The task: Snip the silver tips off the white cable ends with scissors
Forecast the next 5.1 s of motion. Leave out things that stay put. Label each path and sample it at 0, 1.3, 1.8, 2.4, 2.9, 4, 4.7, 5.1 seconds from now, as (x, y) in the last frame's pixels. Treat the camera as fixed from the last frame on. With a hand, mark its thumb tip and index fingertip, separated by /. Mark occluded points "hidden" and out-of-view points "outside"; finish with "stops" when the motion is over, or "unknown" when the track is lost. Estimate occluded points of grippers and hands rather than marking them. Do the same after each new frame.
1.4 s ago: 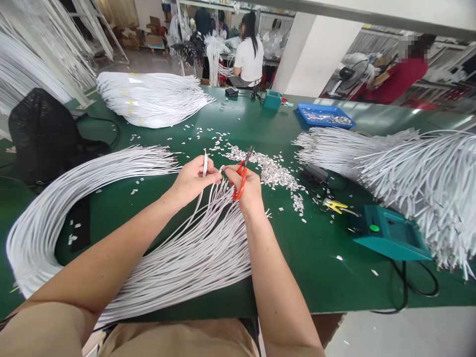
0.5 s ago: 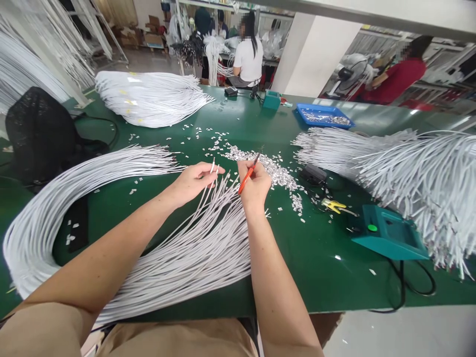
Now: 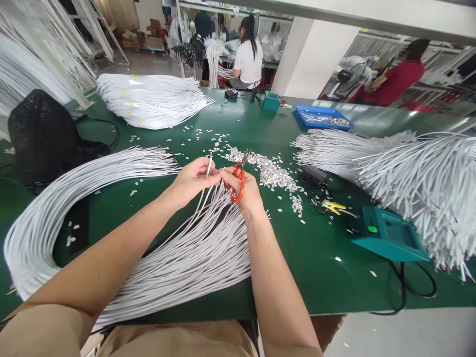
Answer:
red-handled scissors: (239, 178) (226, 182) (241, 176) (240, 175) (252, 175) (227, 183) (236, 180) (242, 175)
right hand: (223, 169)/(222, 173) (224, 183)/(228, 191) (224, 170)/(222, 173) (224, 166)/(223, 176) (244, 165)/(241, 163) (222, 183)/(228, 191) (225, 177)/(224, 181) (225, 170)/(225, 172)

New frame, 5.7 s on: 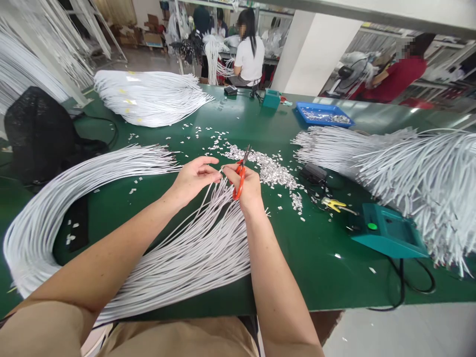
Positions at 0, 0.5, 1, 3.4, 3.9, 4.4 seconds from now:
red-handled scissors: (241, 172) (267, 173) (257, 183) hidden hidden outside
few white cables: (209, 187) (215, 195) hidden hidden hidden hidden
left hand: (222, 174)/(219, 163) (215, 166)/(215, 156) (251, 170)/(249, 170) (136, 273)/(163, 228) unknown
right hand: (223, 166)/(223, 170) (266, 173)/(267, 173) (266, 184)/(265, 183) unknown

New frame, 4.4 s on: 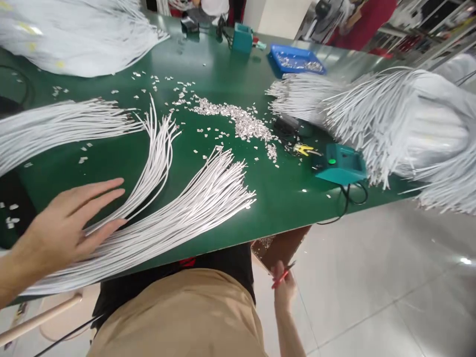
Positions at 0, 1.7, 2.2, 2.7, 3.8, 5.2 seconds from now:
red-handled scissors: (283, 276) (195, 206) (191, 195) (207, 206) (230, 137) (218, 145)
small bunch of white cables: (152, 177) (152, 139) stops
small bunch of white cables: hidden (168, 180) (96, 180) (179, 169) (191, 152) (189, 142)
left hand: (122, 223)/(132, 191) (183, 201)/(176, 191) (103, 177)/(138, 159) (202, 145)/(199, 148) (216, 138)/(210, 138) (214, 134)/(205, 132)
right hand: (283, 256)/(277, 263) (187, 214)/(187, 203) (185, 202)/(184, 190) (198, 213)/(198, 202) (220, 124)/(219, 129) (212, 144)/(222, 152)

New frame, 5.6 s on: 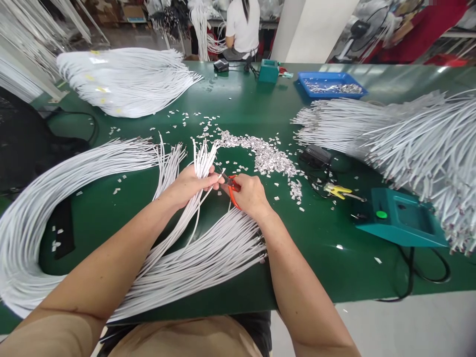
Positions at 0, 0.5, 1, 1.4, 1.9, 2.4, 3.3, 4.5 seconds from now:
red-handled scissors: (230, 184) (245, 178) (243, 178) (256, 174) (254, 177) (249, 177) (235, 183) (249, 177)
small bunch of white cables: (199, 185) (202, 188) (201, 188) (201, 189) (206, 192) (203, 189) (200, 188) (206, 192)
left hand: (221, 177)/(213, 174) (225, 181)/(217, 178) (226, 183)/(216, 178) (222, 180)/(222, 175) (227, 181)/(225, 182) (230, 179)/(224, 175) (223, 177)/(222, 174) (232, 182)/(227, 184)
right hand: (224, 185)/(233, 193) (228, 174)/(228, 175) (226, 173)/(225, 177) (244, 167)/(241, 167) (235, 168)/(236, 170) (231, 169)/(229, 174) (231, 180)/(237, 189) (234, 169)/(233, 174)

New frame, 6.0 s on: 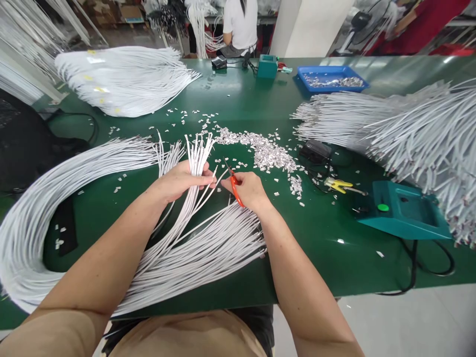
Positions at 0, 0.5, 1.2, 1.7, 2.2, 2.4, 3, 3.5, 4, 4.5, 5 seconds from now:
red-handled scissors: (234, 183) (229, 185) (237, 182) (244, 174) (244, 173) (241, 175) (238, 177) (245, 174) (270, 165) (248, 173) (239, 177)
small bunch of white cables: (194, 183) (194, 185) (195, 184) (199, 187) (198, 186) (197, 186) (198, 186) (199, 185) (198, 185) (202, 190) (195, 182)
left hand: (216, 179)/(207, 173) (216, 180)/(210, 175) (216, 178)/(208, 175) (220, 183)/(216, 182) (221, 182)/(211, 177) (221, 181)/(210, 176) (221, 179)/(210, 176) (220, 176)/(217, 174) (220, 177)/(211, 174) (229, 183)/(219, 179) (222, 174)/(211, 169)
right hand: (223, 182)/(228, 190) (222, 186)/(233, 194) (223, 180)/(230, 188) (223, 172)/(223, 172) (226, 164)/(226, 174) (223, 171)/(223, 173) (229, 176)/(228, 178) (225, 170)/(227, 176) (254, 152)/(252, 164) (229, 167)/(228, 175) (227, 175)/(232, 180)

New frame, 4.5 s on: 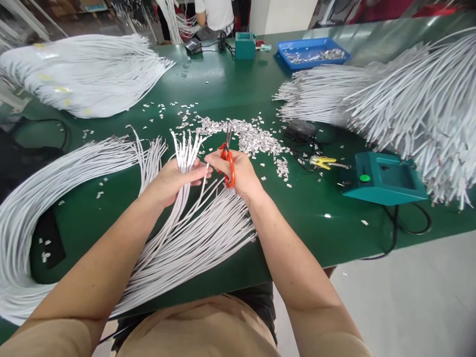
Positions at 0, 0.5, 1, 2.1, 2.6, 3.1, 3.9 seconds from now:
red-handled scissors: (228, 159) (223, 165) (215, 170) (225, 161) (225, 161) (226, 163) (232, 158)
small bunch of white cables: (184, 182) (176, 175) (179, 176) stops
left hand: (210, 172)/(201, 169) (203, 164)/(191, 161) (204, 167)/(198, 165) (208, 169)/(202, 168) (207, 170)/(201, 168) (205, 167)/(199, 167) (206, 169)/(194, 165)
right hand: (206, 155)/(208, 163) (210, 165)/(216, 169) (209, 172)/(220, 179) (204, 158)/(205, 159) (203, 158)/(205, 162) (206, 159)/(207, 162) (215, 153)/(212, 154)

